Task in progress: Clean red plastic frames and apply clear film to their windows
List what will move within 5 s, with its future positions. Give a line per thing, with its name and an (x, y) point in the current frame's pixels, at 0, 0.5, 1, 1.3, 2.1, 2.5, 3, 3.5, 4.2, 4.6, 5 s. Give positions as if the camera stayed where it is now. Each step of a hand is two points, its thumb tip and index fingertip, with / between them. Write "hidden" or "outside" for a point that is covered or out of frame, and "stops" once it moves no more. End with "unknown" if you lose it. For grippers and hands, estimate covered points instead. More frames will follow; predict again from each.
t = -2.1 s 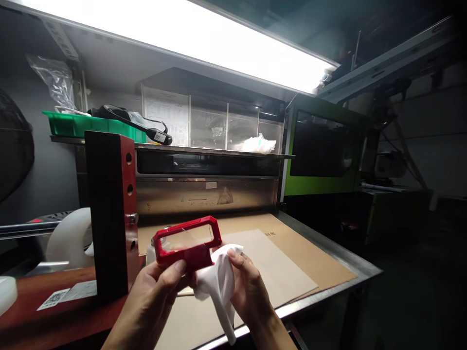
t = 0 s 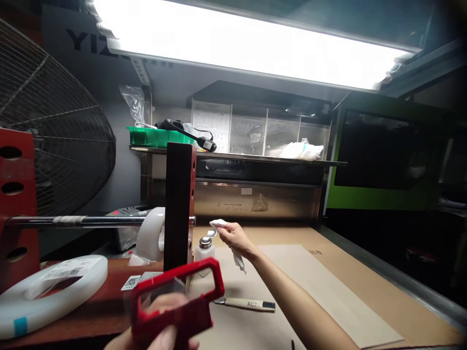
red plastic frame with clear window: hidden (273, 134) (397, 56) (430, 35) (437, 51) (446, 60) (453, 50) (426, 65) (395, 82) (401, 81) (392, 90)
white wiping cloth: (229, 238) outside hidden hidden hidden hidden hidden outside outside outside outside
right hand: (216, 227)/(211, 229) (412, 171)/(424, 126) unknown

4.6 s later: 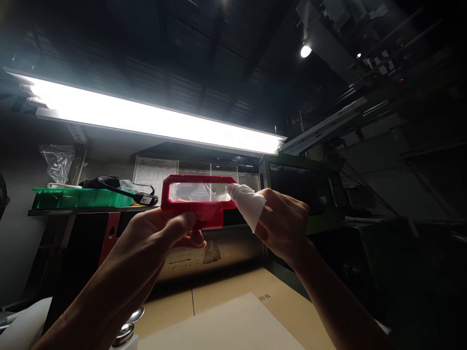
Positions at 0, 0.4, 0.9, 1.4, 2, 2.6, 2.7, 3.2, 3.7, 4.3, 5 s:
red plastic frame with clear window: (198, 200) (198, 203) (199, 203) (199, 202) (199, 202) (197, 201) (197, 202) (198, 204) (198, 204) (195, 205) (200, 210)
white wiping cloth: (248, 205) (254, 206) (251, 207) (262, 206) (244, 211) (265, 212) (262, 241) (249, 252) (250, 254) (258, 247) (241, 247)
right hand: (254, 206)/(251, 216) (261, 207)/(256, 219) (251, 204)/(253, 219) (254, 207)/(251, 214) (244, 211)/(243, 223) (251, 199)/(241, 200) (242, 202)/(238, 211) (228, 211)/(217, 210) (233, 211)/(233, 223) (245, 206)/(242, 213) (235, 256)/(228, 257)

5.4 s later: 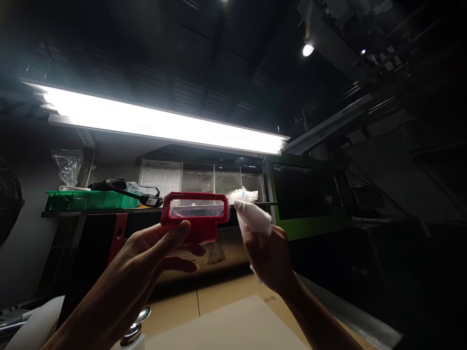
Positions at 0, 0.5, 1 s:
red plastic frame with clear window: (195, 216) (198, 228) (197, 230)
white wiping cloth: (254, 220) (257, 253) (260, 256)
left hand: (192, 226)/(202, 221) (191, 238)/(203, 232) (189, 241)/(201, 237)
right hand: (246, 226)/(232, 220) (238, 214)/(234, 215) (241, 215)/(237, 219)

